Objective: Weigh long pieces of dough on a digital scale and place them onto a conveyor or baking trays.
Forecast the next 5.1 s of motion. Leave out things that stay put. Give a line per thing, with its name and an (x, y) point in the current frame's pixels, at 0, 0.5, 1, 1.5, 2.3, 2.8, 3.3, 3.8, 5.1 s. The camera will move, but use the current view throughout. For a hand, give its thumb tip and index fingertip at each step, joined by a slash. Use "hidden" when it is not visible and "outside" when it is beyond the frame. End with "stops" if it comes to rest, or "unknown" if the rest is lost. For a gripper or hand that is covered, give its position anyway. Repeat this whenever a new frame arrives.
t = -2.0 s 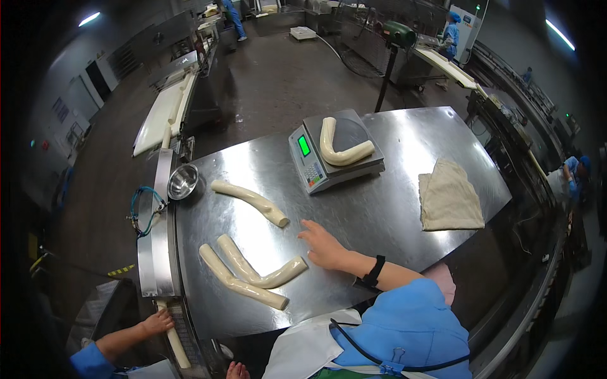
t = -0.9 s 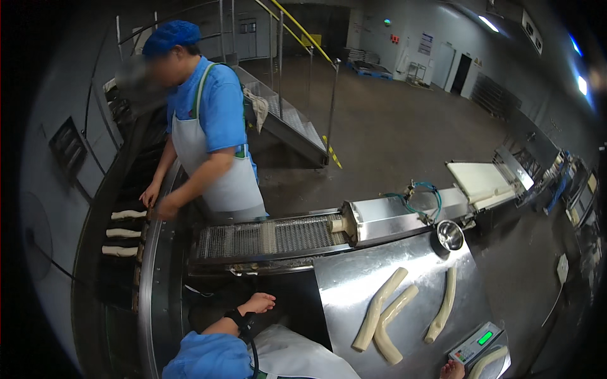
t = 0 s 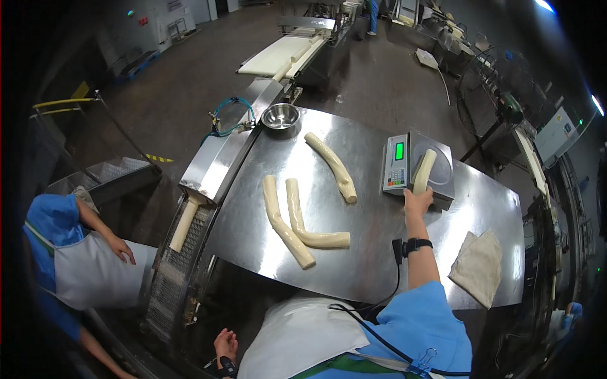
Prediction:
long pale dough log: (421, 180) (434, 163) (424, 156) (413, 165) (413, 165) (405, 157) (291, 225) (295, 231) (295, 231)
long pale dough log: hidden hidden hidden hidden (181, 223) (181, 223) (173, 236) (216, 226) (403, 164)
left hand: (229, 333)/(225, 329) (230, 338)/(227, 334) (236, 338)/(232, 335) (244, 340)/(241, 337) (235, 337)/(233, 334) (237, 340)/(234, 337) (179, 256)/(170, 248) (217, 236)/(216, 223) (235, 284)/(232, 279)
right hand: (413, 189)/(437, 186) (444, 157)/(441, 157) (423, 168)/(431, 167) (373, 198)/(374, 185) (368, 227)/(366, 216) (402, 171)/(409, 163) (305, 242)/(304, 220) (240, 235)/(230, 214) (329, 260)/(316, 246)

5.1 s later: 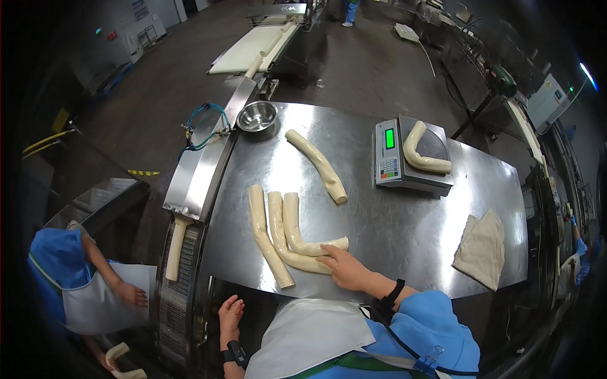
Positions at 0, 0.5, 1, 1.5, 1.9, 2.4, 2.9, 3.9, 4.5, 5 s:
long pale dough log: (297, 244) (297, 244) (297, 244) (297, 244) (297, 244) (290, 235) (294, 236) (278, 234) stops
long pale dough log: (262, 239) (262, 239) (262, 239) (262, 239) (262, 239) (260, 245) (273, 249) (257, 277) outside outside
long pale dough log: (284, 250) (284, 250) (284, 250) (284, 250) (284, 250) (281, 243) (287, 244) (288, 252) (297, 257) (163, 360)
long pale dough log: (414, 158) (414, 158) (414, 158) (407, 161) (303, 242) (302, 233) (300, 238) (288, 225) stops
left hand: (241, 302)/(237, 296) (235, 313)/(233, 308) (247, 308)/(245, 304) (241, 306)/(240, 301) (266, 267)/(258, 260) (284, 266)/(276, 259) (284, 253)/(286, 250) (286, 278)/(283, 274) (164, 358)/(164, 348) outside
right hand: (336, 270)/(320, 257) (338, 252)/(326, 236) (379, 190)/(381, 173) (402, 166)/(402, 153) (317, 260)/(312, 235) (318, 249)/(315, 231) (316, 240)/(309, 236) (303, 271)/(285, 257) (300, 265)/(293, 254) outside

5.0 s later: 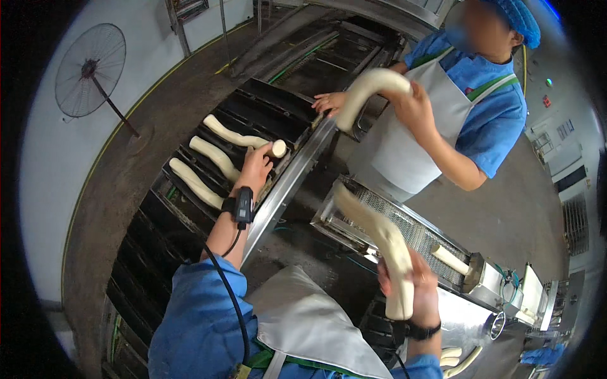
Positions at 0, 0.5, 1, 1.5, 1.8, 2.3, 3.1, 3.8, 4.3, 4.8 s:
long pale dough log: (243, 139) (242, 142) (291, 170) (291, 170) hidden hidden hidden hidden hidden hidden
long pale dough log: (389, 242) (265, 127) (265, 127) (265, 127) hidden hidden hidden hidden hidden hidden
long pale dough log: (451, 260) (451, 260) (421, 250) (413, 258) (462, 335) outside outside outside (433, 367) (430, 362)
long pale dough log: hidden hidden hidden (474, 275) (474, 275) (474, 275) (474, 275) (474, 275) (434, 247) (480, 345)
left hand: (270, 143)/(260, 144) (264, 158)/(264, 153) (291, 219)/(296, 219) (310, 233)/(313, 235) (342, 234)/(342, 234) (356, 274)/(355, 275) (354, 280)/(352, 280) (360, 289)/(360, 283) (392, 230)/(395, 219) (456, 341)/(462, 334)
right hand: (409, 271)/(387, 246) (372, 250)/(368, 235) (431, 260)/(438, 249) (418, 266)/(426, 258) (467, 341)/(472, 338) outside outside/(433, 373) outside (413, 374)/(433, 364) (453, 344)/(463, 333)

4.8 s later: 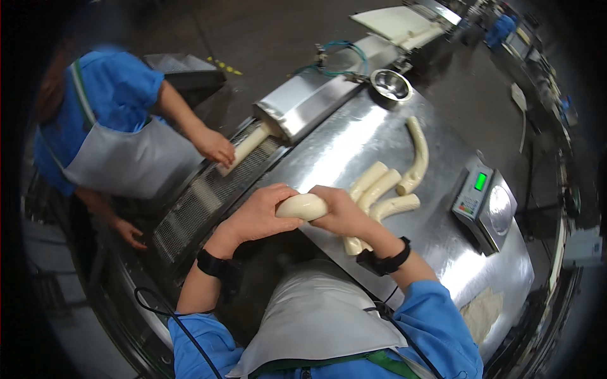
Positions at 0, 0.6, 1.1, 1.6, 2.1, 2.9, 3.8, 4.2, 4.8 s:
long pale dough log: (303, 206) (508, 204) (499, 212) (499, 212) (482, 211) (367, 222) stops
long pale dough log: hidden hidden hidden (255, 135) (255, 135) (238, 153) (515, 196) (492, 217) (493, 222)
left hand: (295, 224)/(298, 204) (253, 193)/(252, 187) (259, 223)/(257, 217) (251, 242)/(250, 235) (252, 255)/(251, 250) (241, 160)/(236, 146) (274, 209)/(272, 201) (268, 224)/(265, 216) (265, 236)/(265, 230)
right hand: (312, 218)/(306, 194) (501, 219)/(508, 212) (450, 253)/(462, 238) (435, 248)/(444, 229) (468, 214)/(474, 208) (389, 257)/(400, 236) (505, 206)/(516, 202) (468, 227)/(483, 219) (416, 248)/(426, 229)

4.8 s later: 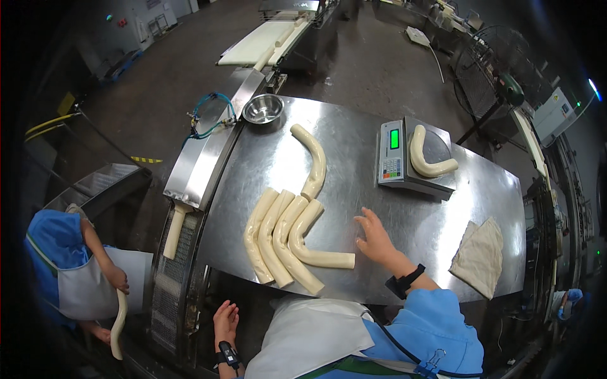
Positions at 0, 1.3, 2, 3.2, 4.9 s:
long pale dough log: (251, 237) (251, 237) (237, 253) outside outside
long pale dough log: (266, 238) (266, 238) (268, 242) (273, 233) outside
long pale dough log: (280, 242) (280, 242) (277, 244) (281, 226) outside
long pale dough log: (297, 247) (297, 247) (283, 245) (241, 241) (241, 241)
long pale dough log: (421, 166) (430, 149) (297, 240) (260, 234) (260, 234)
left hand: (231, 306)/(229, 301) (233, 300)/(232, 294) (271, 259)/(258, 251) (226, 346)/(226, 341) outside
right hand: (360, 241)/(357, 219) (420, 168)/(426, 154) (301, 266)/(309, 225) (287, 271)/(277, 245) (202, 307)/(198, 299)

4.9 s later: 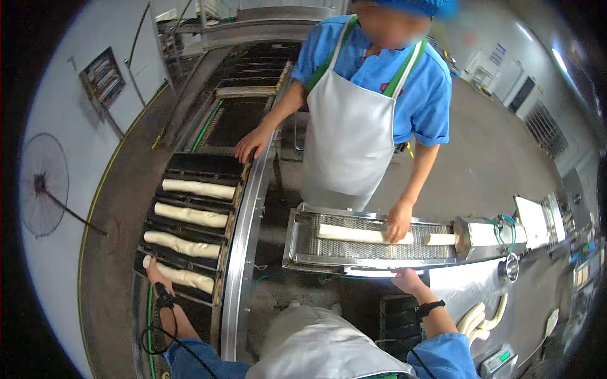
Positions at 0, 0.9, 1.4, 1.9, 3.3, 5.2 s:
long pale dough log: (182, 245) (185, 248) (171, 257) hidden hidden hidden
long pale dough log: (180, 277) (174, 234) (174, 234) hidden hidden hidden
long pale dough log: (440, 240) (434, 234) (455, 242) (474, 331) (458, 319) (462, 310)
long pale dough log: hidden hidden hidden hidden (473, 235) (451, 311)
left hand: (155, 260)/(159, 266) (203, 267)/(186, 266) (228, 204)/(217, 196) (217, 216)/(216, 212) (444, 265)/(449, 260) (461, 282)/(460, 284)
right hand: (393, 280)/(394, 272) (412, 235)/(409, 225) (462, 247)/(463, 243) (454, 350)/(460, 354) (439, 345)/(466, 340) (433, 342)/(441, 343)

